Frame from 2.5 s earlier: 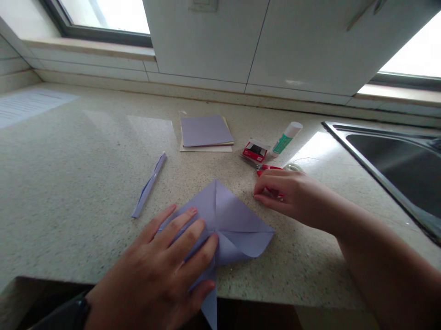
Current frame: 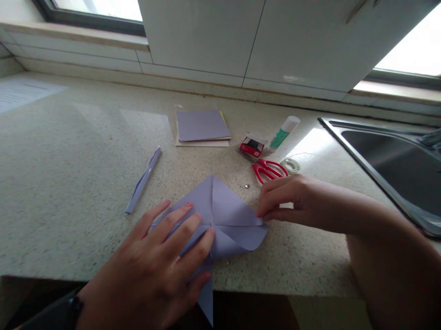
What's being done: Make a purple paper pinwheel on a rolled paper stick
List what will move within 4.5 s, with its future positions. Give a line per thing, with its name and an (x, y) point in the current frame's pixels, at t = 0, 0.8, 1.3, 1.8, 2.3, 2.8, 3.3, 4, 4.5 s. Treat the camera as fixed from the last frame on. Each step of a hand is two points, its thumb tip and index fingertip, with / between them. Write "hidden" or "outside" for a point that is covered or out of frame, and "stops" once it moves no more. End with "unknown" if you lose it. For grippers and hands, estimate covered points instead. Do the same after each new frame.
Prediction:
left hand: (206, 264)/(216, 238) (205, 263)/(214, 237) (203, 264)/(215, 234) (204, 263)/(216, 231) (203, 265)/(215, 234) (204, 264)/(214, 234) (204, 264)/(214, 234) (206, 267)/(214, 232) (207, 278)/(212, 234)
right hand: (263, 218)/(259, 222) (236, 209)/(237, 215) (217, 220)/(212, 221) (216, 219)/(212, 218) (216, 222)/(215, 218) (216, 222)/(220, 224) (218, 221)/(219, 225) (218, 216)/(218, 224) (223, 227)/(211, 228)

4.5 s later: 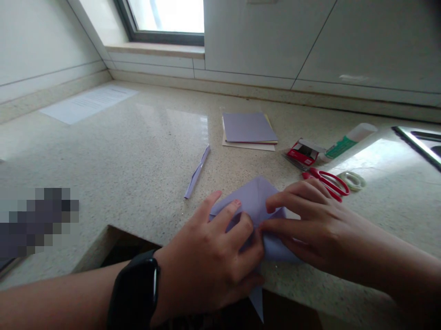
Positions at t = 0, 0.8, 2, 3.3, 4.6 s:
left hand: (263, 276)/(263, 235) (242, 225)/(228, 210) (222, 218)/(226, 208) (254, 192)/(252, 175) (260, 207)/(261, 209)
right hand: (277, 231)/(262, 230) (283, 229)/(263, 233) (285, 234)/(263, 233) (291, 234)/(265, 233) (295, 234)/(267, 232)

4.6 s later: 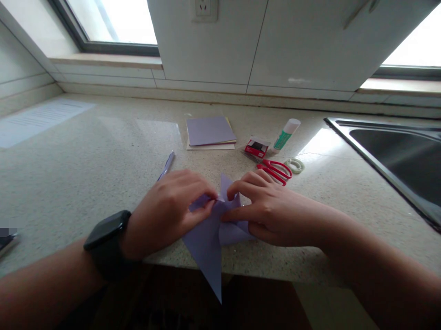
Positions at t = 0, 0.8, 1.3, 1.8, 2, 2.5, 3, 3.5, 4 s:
left hand: (213, 201)/(215, 202) (211, 215)/(212, 215) (210, 230)/(217, 222) (208, 233)/(219, 220) (207, 232)/(221, 220) (209, 231)/(221, 222) (209, 232)/(220, 220) (209, 233)/(223, 218) (207, 228)/(222, 218)

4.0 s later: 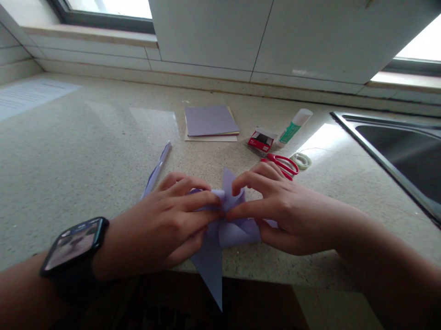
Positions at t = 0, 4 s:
left hand: (209, 228)/(225, 217) (183, 241)/(214, 225)

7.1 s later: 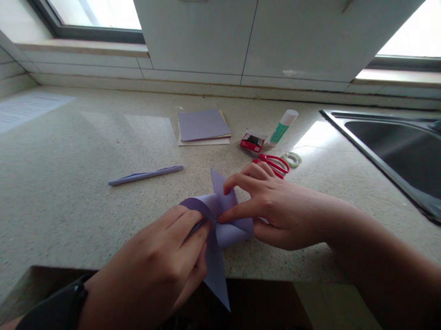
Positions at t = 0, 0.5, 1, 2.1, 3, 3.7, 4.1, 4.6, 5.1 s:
right hand: (249, 223)/(221, 225) (251, 223)/(221, 226) (250, 221)/(221, 226) (254, 221)/(217, 224) (253, 221)/(222, 224) (254, 222)/(223, 223) (255, 222)/(224, 223) (228, 174)/(221, 165) (221, 185)/(213, 180)

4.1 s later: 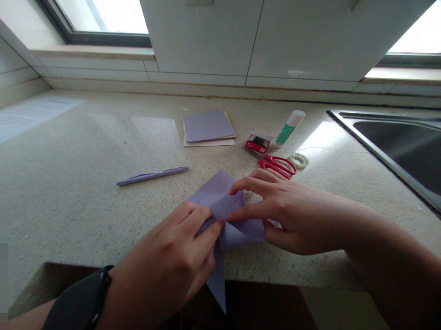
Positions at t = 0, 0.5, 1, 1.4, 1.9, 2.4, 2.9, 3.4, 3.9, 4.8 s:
left hand: (208, 241)/(223, 233) (213, 248)/(221, 242) (211, 251)/(221, 244) (211, 253)/(225, 235) (211, 252)/(224, 235) (213, 252)/(227, 232) (207, 252)/(224, 233) (197, 242)/(215, 224) (199, 239)/(207, 222) (197, 229)/(203, 207)
right hand: (261, 224)/(230, 225) (234, 176)/(226, 166) (228, 186)/(219, 182) (236, 214)/(222, 220) (244, 225)/(222, 221) (243, 228)/(222, 221) (248, 224)/(225, 223) (250, 226)/(224, 223) stops

